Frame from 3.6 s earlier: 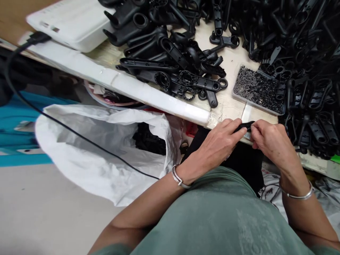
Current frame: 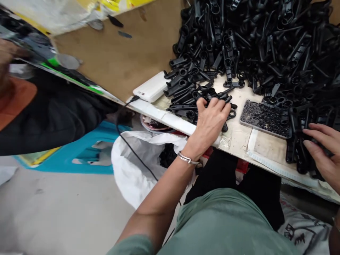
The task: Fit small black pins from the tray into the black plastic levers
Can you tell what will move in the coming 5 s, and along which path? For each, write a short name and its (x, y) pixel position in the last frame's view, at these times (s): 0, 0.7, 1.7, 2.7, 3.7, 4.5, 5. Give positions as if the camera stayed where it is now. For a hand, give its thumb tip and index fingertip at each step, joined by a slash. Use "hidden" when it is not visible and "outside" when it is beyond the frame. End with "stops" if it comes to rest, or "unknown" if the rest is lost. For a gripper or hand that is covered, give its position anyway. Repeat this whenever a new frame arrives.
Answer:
black plastic lever: hidden (252, 142) (251, 141) (242, 140) (247, 140) stops
black plastic lever: hidden hidden hidden hidden hidden (219, 123) (230, 131)
left hand: (224, 111)/(230, 111) (243, 130)/(252, 133) (243, 132)/(246, 133) (256, 159)/(249, 143) (235, 129)/(229, 130) (204, 127)/(213, 128) (222, 118)/(222, 119)
right hand: (305, 144)/(302, 129) (263, 125)/(264, 126) (258, 132)/(261, 131) (252, 149)/(244, 146) (263, 145)/(259, 141) (267, 146)/(262, 144) (266, 147)/(262, 145)

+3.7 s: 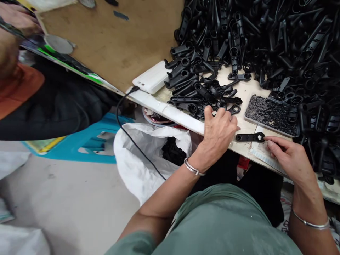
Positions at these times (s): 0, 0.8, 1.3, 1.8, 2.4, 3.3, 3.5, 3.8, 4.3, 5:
black plastic lever: (250, 137) (250, 137) (250, 137) (250, 137) (250, 137) (258, 136) (257, 137) (259, 136) (257, 138) (257, 138)
black plastic lever: hidden (223, 118) (234, 128) stops
black plastic lever: hidden hidden (230, 115) (229, 122) (228, 122) stops
left hand: (238, 125)/(233, 126) (206, 122)/(216, 123) (226, 113)/(226, 115) (221, 114)/(228, 121) (254, 121)/(252, 128) (259, 136)/(260, 140) (258, 140)/(262, 144) (259, 139)/(264, 138) (268, 146)/(268, 132) (268, 149)/(270, 133)
right hand: (267, 143)/(262, 139) (271, 145)/(266, 142) (271, 146)/(266, 143) (270, 145)/(265, 142) (276, 140)/(276, 135) (278, 121)/(272, 122) (277, 119)/(273, 122) (282, 119)/(274, 121) (272, 146)/(274, 143) (269, 148)/(269, 149)

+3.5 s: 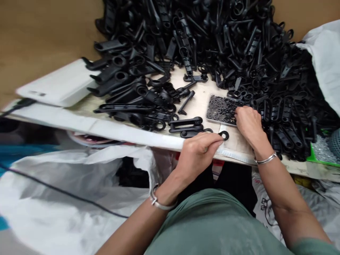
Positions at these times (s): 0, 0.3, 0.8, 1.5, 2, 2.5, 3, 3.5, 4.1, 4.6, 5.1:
black plastic lever: (220, 136) (221, 136) (218, 139) (218, 139) (218, 139) (218, 139) (217, 138) (220, 143) stops
small black pin: hidden hidden (237, 141) (232, 143) (230, 145) (230, 144) (236, 145) hidden hidden hidden hidden
left hand: (220, 139)/(225, 142) (221, 138)/(226, 136) (230, 144)/(228, 130) (230, 146)/(230, 131) (226, 146)/(228, 132) (225, 146)/(229, 136) (215, 143)/(218, 139) (213, 146)/(215, 150) stops
right hand: (238, 115)/(236, 118) (241, 115)/(236, 117) (234, 143)/(236, 139) (232, 145)/(232, 145) (231, 146)/(230, 145) (230, 146)/(229, 145) (235, 144)/(236, 143) (234, 144)/(231, 145) (227, 144)/(226, 147) (230, 142)/(229, 147) (228, 142)/(227, 145)

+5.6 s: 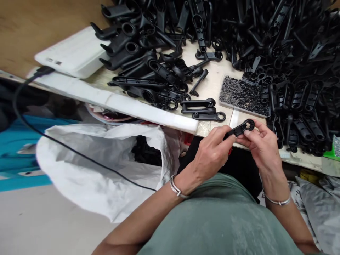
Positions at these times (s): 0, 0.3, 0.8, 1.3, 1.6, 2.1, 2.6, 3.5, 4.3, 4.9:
black plastic lever: (239, 130) (236, 130) (300, 113) (285, 120) (283, 122) (281, 124) (278, 127) stops
black plastic lever: (208, 116) (208, 116) (208, 116) (217, 114) (228, 124) (227, 126) (228, 125) (228, 128) (229, 129) (226, 127)
black plastic lever: (198, 110) (198, 110) (198, 110) (204, 105) (198, 107) stops
black plastic lever: (198, 103) (198, 103) (198, 103) (197, 97) (195, 95) stops
left hand: (231, 138)/(235, 141) (232, 143)/(239, 141) (201, 114)/(202, 115) (209, 112)/(209, 125) (217, 115)/(218, 126) (220, 128)/(219, 129) (220, 127)/(219, 130) (222, 128)/(222, 131) (222, 129)/(221, 131) (220, 111)/(221, 121)
right hand: (242, 130)/(247, 122) (243, 129)/(242, 122) (309, 117)/(305, 99) (293, 128)/(294, 114) (253, 130)/(250, 123) (246, 119)/(240, 119) (232, 127)/(229, 133) (235, 132)/(230, 134) (236, 132)/(236, 141) (249, 105)/(249, 107)

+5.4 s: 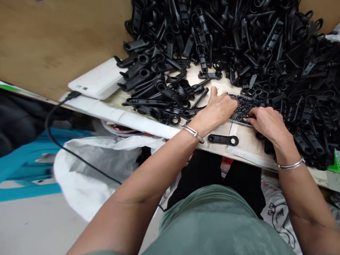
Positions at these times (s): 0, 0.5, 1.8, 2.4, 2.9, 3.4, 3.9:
small black pin: hidden hidden (245, 129) (238, 136) (237, 138) (236, 140) (246, 139)
left hand: (224, 109)/(227, 117) (227, 107)/(229, 112) (240, 131)/(233, 123) (241, 138)/(233, 133) (237, 141)/(234, 139) (234, 142)/(235, 143) (221, 143)/(226, 140)
right hand: (249, 119)/(250, 119) (253, 114)/(247, 114) (245, 129)/(247, 127) (238, 139)/(242, 134) (238, 140)/(237, 142) (238, 141)/(234, 143) (247, 141)/(245, 142)

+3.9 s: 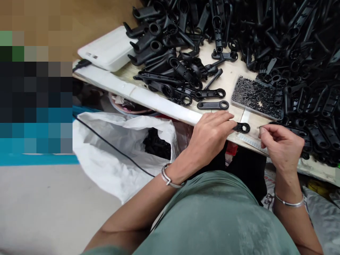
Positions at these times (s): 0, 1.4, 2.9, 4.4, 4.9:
left hand: (233, 128)/(238, 126) (232, 132)/(238, 132) (235, 135)/(241, 135) (216, 106)/(214, 110) (213, 103)/(212, 110)
right hand: (260, 129)/(257, 130) (249, 130)/(246, 138) (244, 130)/(251, 120) unknown

